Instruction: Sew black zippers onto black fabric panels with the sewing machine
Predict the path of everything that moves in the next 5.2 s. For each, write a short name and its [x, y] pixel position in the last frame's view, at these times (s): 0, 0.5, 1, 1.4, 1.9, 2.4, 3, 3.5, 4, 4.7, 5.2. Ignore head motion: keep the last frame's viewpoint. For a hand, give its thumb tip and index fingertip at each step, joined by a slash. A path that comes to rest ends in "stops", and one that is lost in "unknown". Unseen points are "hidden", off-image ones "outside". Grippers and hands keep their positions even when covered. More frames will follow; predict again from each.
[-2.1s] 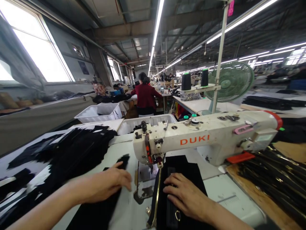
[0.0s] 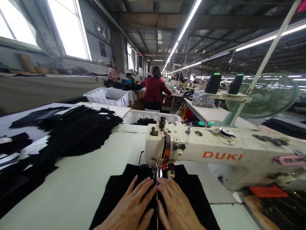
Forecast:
plain black fabric panel: [123, 199] [126, 196] [126, 192] [127, 191] [126, 192] [127, 185] [126, 188] [119, 218] [117, 222] [116, 221] [120, 221]
black fabric panel with metal ring: [186, 199] [187, 197] [186, 195] [185, 194] [186, 194] [184, 188] [184, 193] [192, 221] [193, 225] [194, 229] [192, 223]
black zipper with gold teeth: [157, 201] [157, 199] [157, 196] [157, 195] [157, 195] [156, 191] [156, 196] [158, 218] [157, 219] [157, 223] [158, 220]
left hand: [148, 208]/[158, 188] [147, 209]/[159, 190] [148, 208]/[160, 189] [150, 208]/[160, 189] [150, 208]/[158, 189] [147, 198]/[157, 180] [149, 194]/[158, 176] outside outside outside outside
right hand: [161, 199]/[157, 186] [160, 201]/[157, 191] [160, 201]/[155, 190] [158, 201]/[156, 190] [158, 201]/[155, 190] [160, 189]/[155, 178] [159, 189]/[155, 176] outside outside outside outside

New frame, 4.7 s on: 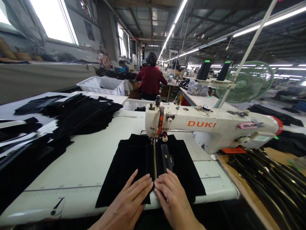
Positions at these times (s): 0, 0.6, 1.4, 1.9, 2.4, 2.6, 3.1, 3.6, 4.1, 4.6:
plain black fabric panel: [127, 167] [130, 166] [131, 149] [131, 141] [133, 136] stops
black fabric panel with metal ring: [179, 167] [178, 167] [175, 153] [174, 146] [173, 142] stops
black zipper with gold teeth: [155, 167] [155, 166] [154, 152] [153, 145] [153, 143] stops
left hand: [135, 200]/[157, 184] [142, 196]/[162, 185] unknown

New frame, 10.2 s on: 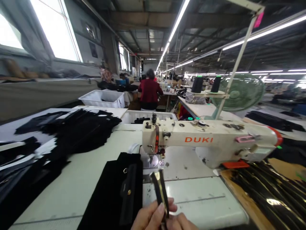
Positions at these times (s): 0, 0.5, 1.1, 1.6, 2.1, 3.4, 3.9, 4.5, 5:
black fabric panel with metal ring: [117, 195] [117, 195] [120, 189] [132, 185] [130, 183] [131, 177] [130, 178] [127, 191] [126, 175]
black zipper with gold teeth: hidden [158, 203] [158, 190] [156, 185] [156, 183] [154, 177] [155, 176] [155, 189] [164, 188]

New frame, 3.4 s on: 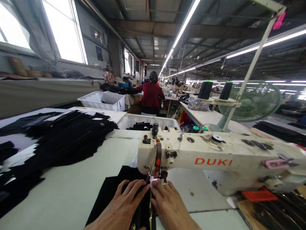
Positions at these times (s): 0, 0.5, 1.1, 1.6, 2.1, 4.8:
black fabric panel with metal ring: [122, 201] [121, 202] [114, 224] [114, 203] [112, 226] hidden
black zipper with gold teeth: [152, 208] [152, 204] outside outside outside [152, 203]
left hand: [137, 226]/[150, 189] [141, 226]/[151, 187] outside/[152, 216] outside outside unknown
right hand: [150, 196]/[148, 184] [156, 196]/[149, 185] outside/[153, 209] outside outside [158, 187]/[153, 185]

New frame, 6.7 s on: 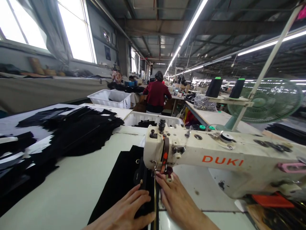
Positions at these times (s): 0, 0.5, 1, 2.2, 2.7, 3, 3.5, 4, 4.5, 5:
black fabric panel with metal ring: [125, 185] [129, 170] [129, 162] hidden [183, 208] [186, 218] [185, 211] [183, 201] stops
black zipper with gold teeth: [155, 195] [154, 186] [154, 181] hidden [152, 205] [153, 213] [154, 208] [154, 201] stops
plain black fabric panel: hidden hidden hidden [86, 131] [84, 140] [120, 210] [121, 203] [123, 198] [124, 195] [123, 195]
left hand: [147, 228]/[165, 217] [144, 225]/[157, 189] [145, 213]/[158, 183] [107, 149]/[106, 145] [89, 149]/[88, 154] outside outside/[155, 203] [150, 225]/[158, 187] [140, 207]/[157, 192] [136, 205]/[155, 194]
right hand: [164, 191]/[154, 178] [164, 193]/[154, 179] [162, 194]/[152, 184] unknown

